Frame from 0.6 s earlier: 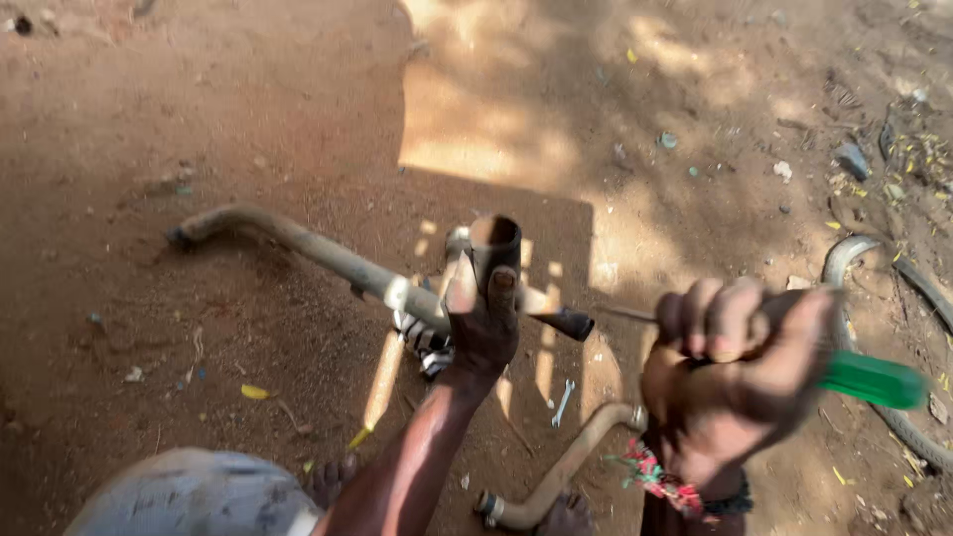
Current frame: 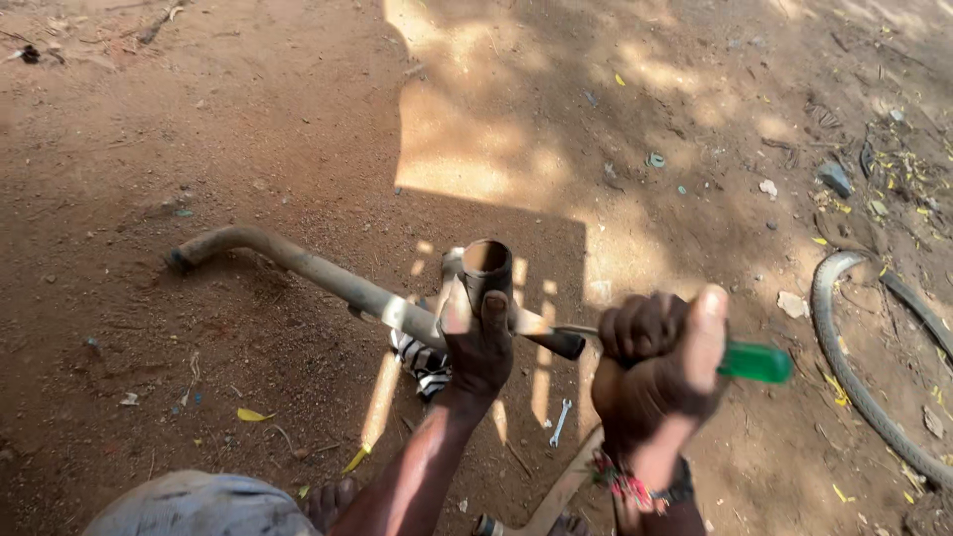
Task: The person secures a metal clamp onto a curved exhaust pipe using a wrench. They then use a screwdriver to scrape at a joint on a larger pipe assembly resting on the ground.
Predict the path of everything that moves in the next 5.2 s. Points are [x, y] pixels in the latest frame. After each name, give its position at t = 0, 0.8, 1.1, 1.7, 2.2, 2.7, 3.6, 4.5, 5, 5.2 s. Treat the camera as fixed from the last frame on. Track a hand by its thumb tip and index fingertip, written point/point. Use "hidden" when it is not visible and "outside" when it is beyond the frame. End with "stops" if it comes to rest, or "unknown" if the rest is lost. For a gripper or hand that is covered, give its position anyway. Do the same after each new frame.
long bent metal pipe with side branch: [390, 310] [385, 308] [367, 320] [364, 321] [378, 323] [367, 335] [366, 310] [365, 314] [363, 316] [367, 305]
green-handled screwdriver: [688, 351] [724, 316] [691, 376] [689, 330] [581, 302] [578, 313] [602, 332] [664, 325] [613, 318] [654, 326]
left hand: [497, 297]/[483, 254] [514, 264]/[505, 259] [518, 244]/[506, 255] [516, 253]/[498, 262] [521, 269]/[496, 240] [500, 303]/[532, 296] [496, 291]/[533, 296] [522, 301]/[538, 299] [515, 292]/[536, 290] [517, 293]/[540, 296]
right hand: [723, 280]/[679, 334] [764, 283]/[703, 319] [682, 367]/[670, 374] [705, 295]/[652, 303] [572, 271]/[572, 289] [566, 295]/[566, 312] [617, 296]/[596, 319] [650, 297]/[640, 307] [613, 293]/[604, 301] [663, 306]/[624, 314]

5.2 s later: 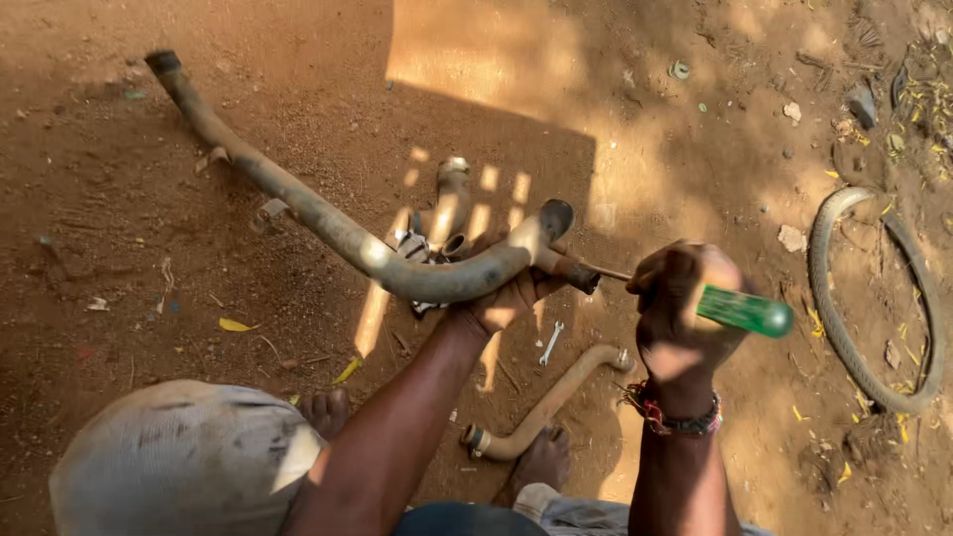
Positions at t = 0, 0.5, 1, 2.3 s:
green-handled screwdriver: [688, 299] [631, 289] [691, 291] [625, 301]
left hand: [533, 249]/[555, 254] [561, 278]/[565, 265] [550, 262]/[561, 258] [518, 245]/[552, 264]
right hand: [702, 279]/[654, 283] [625, 268]/[616, 274] [671, 264]/[650, 278] [601, 276]/[597, 282]

